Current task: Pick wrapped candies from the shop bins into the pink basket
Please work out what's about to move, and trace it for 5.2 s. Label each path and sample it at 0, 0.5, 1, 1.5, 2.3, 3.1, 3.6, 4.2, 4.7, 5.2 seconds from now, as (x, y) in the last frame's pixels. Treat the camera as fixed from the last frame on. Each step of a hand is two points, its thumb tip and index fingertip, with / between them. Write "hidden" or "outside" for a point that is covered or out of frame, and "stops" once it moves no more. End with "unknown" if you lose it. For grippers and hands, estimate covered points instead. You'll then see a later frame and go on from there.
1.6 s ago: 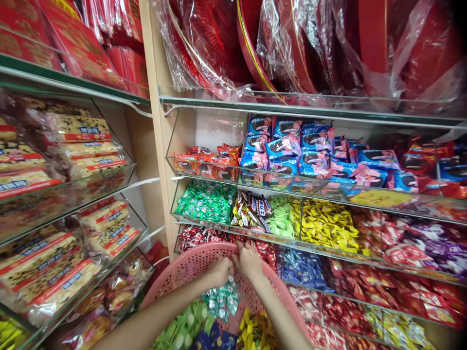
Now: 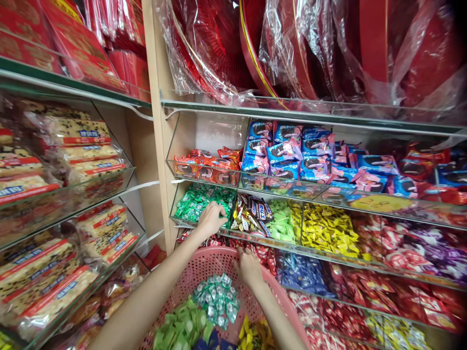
pink perforated plastic basket: (220, 308) (221, 310) (221, 313) (221, 316) (218, 318) (218, 315) (220, 311) (223, 311) (222, 312) (220, 317)
green and white wrapped candy: (222, 215) (221, 214) (223, 238) (226, 266) (225, 289) hidden hidden hidden hidden hidden
green and white wrapped candy: hidden hidden hidden hidden hidden hidden hidden hidden (220, 210) (225, 247)

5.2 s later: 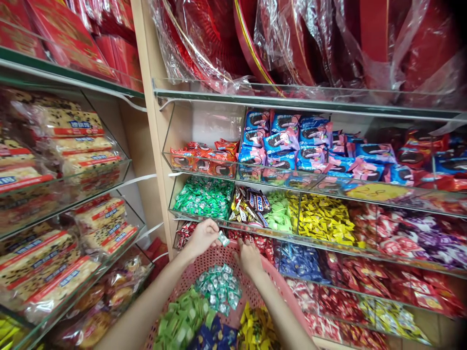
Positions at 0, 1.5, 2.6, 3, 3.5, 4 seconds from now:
green and white wrapped candy: hidden hidden hidden hidden (212, 208) (222, 257)

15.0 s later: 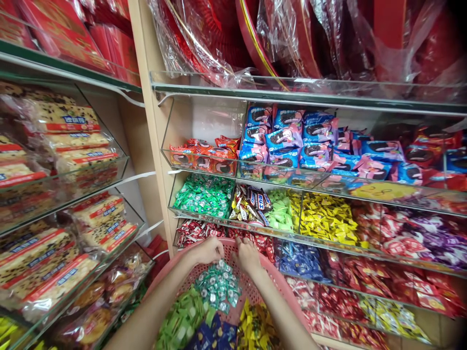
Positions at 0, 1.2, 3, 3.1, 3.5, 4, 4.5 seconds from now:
pink perforated plastic basket: (220, 301) (220, 300) (215, 300) (215, 300) (212, 297) (212, 293) (210, 297)
right hand: (236, 251)/(237, 238) (235, 250)/(236, 238) (218, 242)/(216, 238) (214, 234)/(210, 235) (210, 214)/(211, 217) (214, 211)/(211, 216) (216, 208)/(212, 213)

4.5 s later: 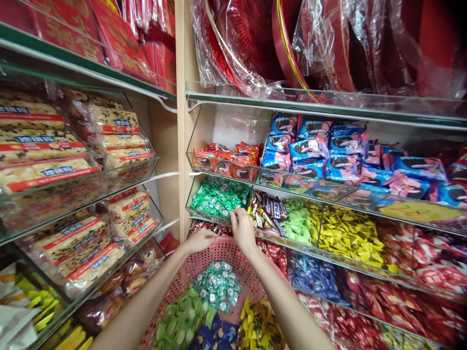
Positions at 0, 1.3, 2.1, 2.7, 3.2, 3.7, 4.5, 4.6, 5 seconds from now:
pink perforated plastic basket: (220, 300) (224, 304) (227, 313) (222, 300) (224, 303) (224, 305) (221, 303) (220, 302) (217, 301)
green and white wrapped candy: (233, 213) (228, 268) hidden hidden hidden hidden hidden hidden hidden
left hand: (216, 239)/(216, 246) (221, 242)/(219, 248) (222, 252)/(221, 257) (230, 246)/(225, 251) (228, 247)/(225, 251) (226, 248)/(221, 253) (223, 246)/(220, 250) stops
right hand: (233, 211)/(228, 216) (230, 269)/(230, 275) (232, 274)/(234, 276) (227, 264)/(228, 272) (223, 259)/(223, 269) (227, 251)/(225, 261) (223, 214)/(222, 213) stops

